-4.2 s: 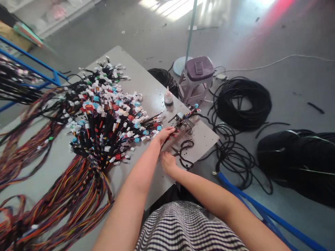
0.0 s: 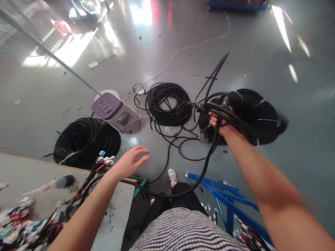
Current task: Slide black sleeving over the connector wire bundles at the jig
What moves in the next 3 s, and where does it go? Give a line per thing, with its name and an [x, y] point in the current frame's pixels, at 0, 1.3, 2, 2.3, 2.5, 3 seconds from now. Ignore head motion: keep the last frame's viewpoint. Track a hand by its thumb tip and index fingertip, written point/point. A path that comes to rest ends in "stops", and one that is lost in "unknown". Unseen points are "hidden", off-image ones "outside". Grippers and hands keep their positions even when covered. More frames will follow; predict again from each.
black scissors: hidden [211, 160] [199, 152] [208, 153] [163, 189] outside
long black sleeving: [217, 132] [176, 141] [174, 157] [166, 155] [159, 160] [150, 206]
left hand: [150, 157]/[152, 154] [162, 134]/[163, 138] [159, 137]/[161, 140] [145, 134]/[145, 133] [158, 182]/[162, 179] outside
right hand: [214, 110]/[213, 113] [198, 155]/[202, 162] [189, 147]/[192, 153] [199, 147]/[199, 153] [162, 191]/[165, 189] outside

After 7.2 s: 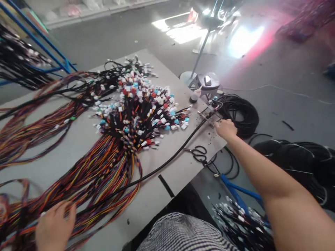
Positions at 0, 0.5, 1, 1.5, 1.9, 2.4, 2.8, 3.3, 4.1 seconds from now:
black scissors: [198, 153] [198, 153] [198, 153] [198, 153] [198, 153] [198, 153] [198, 153] [193, 146] [215, 130]
metal hex key: [206, 119] [209, 116] [195, 158] [213, 141] stops
wire bundle with connectors: [170, 160] [199, 125] [203, 118] [210, 110] [213, 108] [217, 107] [213, 111] [208, 114] [202, 116]
left hand: [89, 195]/[92, 189] [194, 122]/[193, 123] [210, 106]/[210, 116] [212, 106]/[209, 116] [213, 108]/[207, 117] [208, 112]/[202, 122] [208, 111]/[203, 121] [208, 112]/[204, 121] [203, 112]/[202, 122]
right hand: [216, 123]/[220, 123] [212, 125]/[214, 129] [197, 168]/[199, 173] unknown

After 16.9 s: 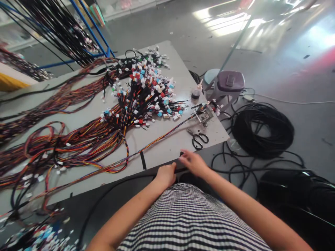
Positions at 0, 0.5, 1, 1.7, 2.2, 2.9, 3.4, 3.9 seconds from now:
long black sleeving: [177, 171] [192, 150] [200, 144] [207, 128] [210, 109] [208, 110] [206, 109] [209, 108]
left hand: [172, 173]/[173, 170] [176, 162]/[176, 161] [194, 144]/[194, 143] [209, 125]/[206, 130] [190, 113]/[192, 116] [195, 114]/[195, 116] stops
right hand: [183, 157]/[183, 153] [191, 156]/[192, 145] [205, 140]/[204, 142] [207, 131]/[203, 129] [219, 111]/[218, 110] [207, 112]/[206, 113] [209, 110]/[205, 111] [211, 109]/[205, 110]

